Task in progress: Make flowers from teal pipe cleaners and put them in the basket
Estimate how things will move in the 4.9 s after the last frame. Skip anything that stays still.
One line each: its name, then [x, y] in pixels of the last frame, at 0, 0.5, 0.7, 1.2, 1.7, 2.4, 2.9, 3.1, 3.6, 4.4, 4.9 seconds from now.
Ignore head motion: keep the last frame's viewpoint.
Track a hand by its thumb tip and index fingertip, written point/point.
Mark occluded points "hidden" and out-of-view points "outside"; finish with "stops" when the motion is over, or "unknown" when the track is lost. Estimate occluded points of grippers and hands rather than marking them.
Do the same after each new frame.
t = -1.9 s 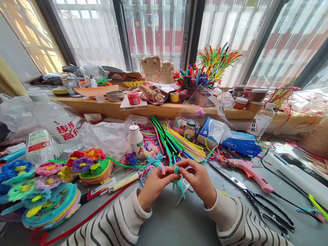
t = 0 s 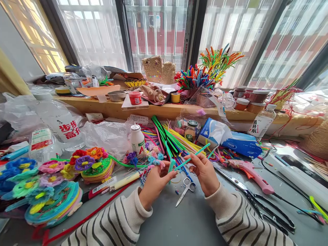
teal pipe cleaner flower: [176, 166] [179, 173] [178, 171] [173, 168] [168, 164] [168, 164] [168, 164] [168, 164] [169, 164] [171, 162] [177, 167]
left hand: [177, 172]/[175, 167] [183, 180]/[177, 173] [181, 176]/[179, 172] [176, 170]/[176, 165] [172, 165]/[167, 162] [169, 163]/[165, 160] [168, 163]/[167, 162] [169, 165]/[167, 161] [171, 165]/[166, 161] [171, 165]/[168, 161] [179, 173]/[179, 168]
right hand: [193, 155]/[194, 161] [191, 156]/[195, 162] [191, 155]/[193, 158] [192, 155]/[192, 154] [185, 161]/[186, 170] [182, 163]/[182, 167] [180, 166]/[180, 169] [180, 167]/[180, 169] [180, 169]/[181, 170] [187, 162]/[185, 156] [190, 161]/[186, 157]

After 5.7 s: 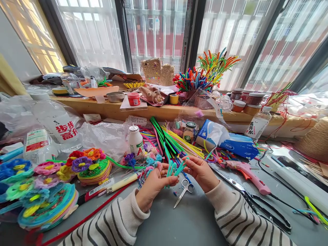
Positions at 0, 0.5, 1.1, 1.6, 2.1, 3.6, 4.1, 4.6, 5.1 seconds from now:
teal pipe cleaner flower: [175, 169] [173, 170] [172, 169] [171, 170] [174, 174] [176, 182] [163, 166] [162, 160] [161, 160]
left hand: [178, 178]/[176, 170] [177, 175]/[174, 170] [173, 170]/[171, 167] [174, 174]/[173, 172] [176, 175]/[175, 177] [180, 179]/[182, 185] [165, 163]/[166, 164] [163, 162]/[165, 160] [152, 157]/[164, 159]
right hand: [186, 160]/[184, 159] [184, 162]/[182, 161] [181, 166]/[180, 166] [177, 171]/[174, 167] [179, 172]/[172, 167] [179, 172]/[171, 171] [176, 174]/[170, 171] [182, 165]/[181, 164] [193, 156]/[191, 158]

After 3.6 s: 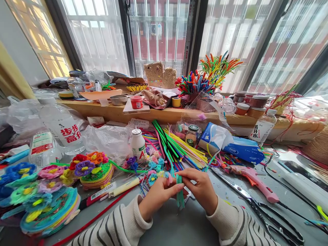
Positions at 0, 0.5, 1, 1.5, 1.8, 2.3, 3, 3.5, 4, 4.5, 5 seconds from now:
teal pipe cleaner flower: [179, 188] [166, 170] [165, 164] [164, 164] [163, 165] [163, 165] [162, 163] [167, 166] [170, 168] [176, 177] [178, 180]
left hand: [184, 184]/[185, 190] [168, 167]/[169, 168] [166, 166]/[168, 164] [155, 161]/[166, 163] [156, 161]/[166, 168] [157, 161]/[165, 166] [165, 165]/[165, 162] [171, 169]/[172, 171] [174, 172]/[177, 178] [181, 181]/[183, 191] [183, 185]/[186, 193]
right hand: [182, 177]/[174, 176] [179, 179]/[173, 175] [186, 169]/[184, 168] [197, 160]/[194, 163] [199, 159]/[197, 160] [196, 160]/[195, 167] [195, 160]/[195, 169] [196, 159]/[197, 169] [185, 174]/[183, 160] [184, 180]/[175, 174] [181, 175]/[177, 174]

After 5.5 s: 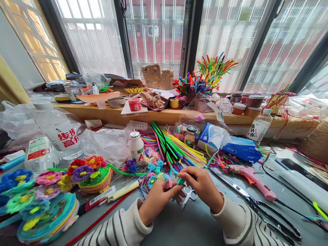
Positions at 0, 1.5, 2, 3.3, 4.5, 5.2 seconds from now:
teal pipe cleaner flower: [180, 183] [176, 185] [174, 178] [172, 184] [169, 176] [176, 182]
left hand: [183, 187]/[186, 197] [181, 182]/[186, 189] [178, 181]/[174, 190] [173, 174]/[177, 187] [175, 180]/[174, 188] [175, 185]/[178, 186]
right hand: [181, 174]/[179, 179] [180, 177]/[172, 180] [179, 179]/[170, 174] [180, 182]/[175, 174] [180, 183]/[169, 173] [182, 182]/[180, 184]

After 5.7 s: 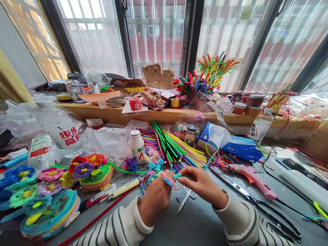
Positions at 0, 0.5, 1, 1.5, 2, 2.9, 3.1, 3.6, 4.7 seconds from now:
teal pipe cleaner flower: [177, 177] [179, 180] [182, 193] [181, 198] [180, 188] [180, 157] [171, 171] [167, 174] [166, 172]
left hand: [172, 184]/[177, 183] [174, 185]/[175, 192] [176, 197]/[176, 202] [176, 198]/[175, 203] [176, 188]/[175, 198] [165, 165]/[169, 165] [180, 183]/[180, 175] [179, 180]/[173, 193] [174, 173]/[167, 185]
right hand: [179, 180]/[178, 179] [185, 180]/[181, 182] [184, 187]/[186, 194] [183, 202]/[183, 202] [180, 194]/[182, 193] [186, 170]/[185, 172] [180, 182]/[180, 188] [176, 191]/[173, 196] [177, 187]/[175, 198]

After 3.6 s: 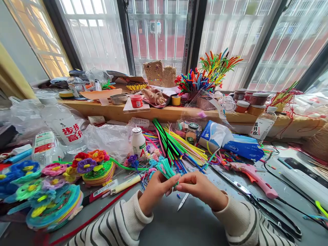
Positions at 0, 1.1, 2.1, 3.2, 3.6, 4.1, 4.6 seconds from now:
teal pipe cleaner flower: [168, 171] [167, 169] [169, 178] [169, 170] [169, 168] [167, 166] [167, 166]
left hand: [180, 177]/[173, 189] [175, 171]/[168, 182] [176, 188]/[177, 187] [177, 182]/[179, 183] [176, 174]/[177, 179] [175, 172]/[174, 175] [175, 173]/[174, 174]
right hand: [177, 188]/[174, 193] [178, 184]/[175, 194] [184, 195]/[184, 209] [179, 187]/[181, 206] [177, 186]/[173, 196] [178, 184]/[168, 192] [175, 185]/[171, 193]

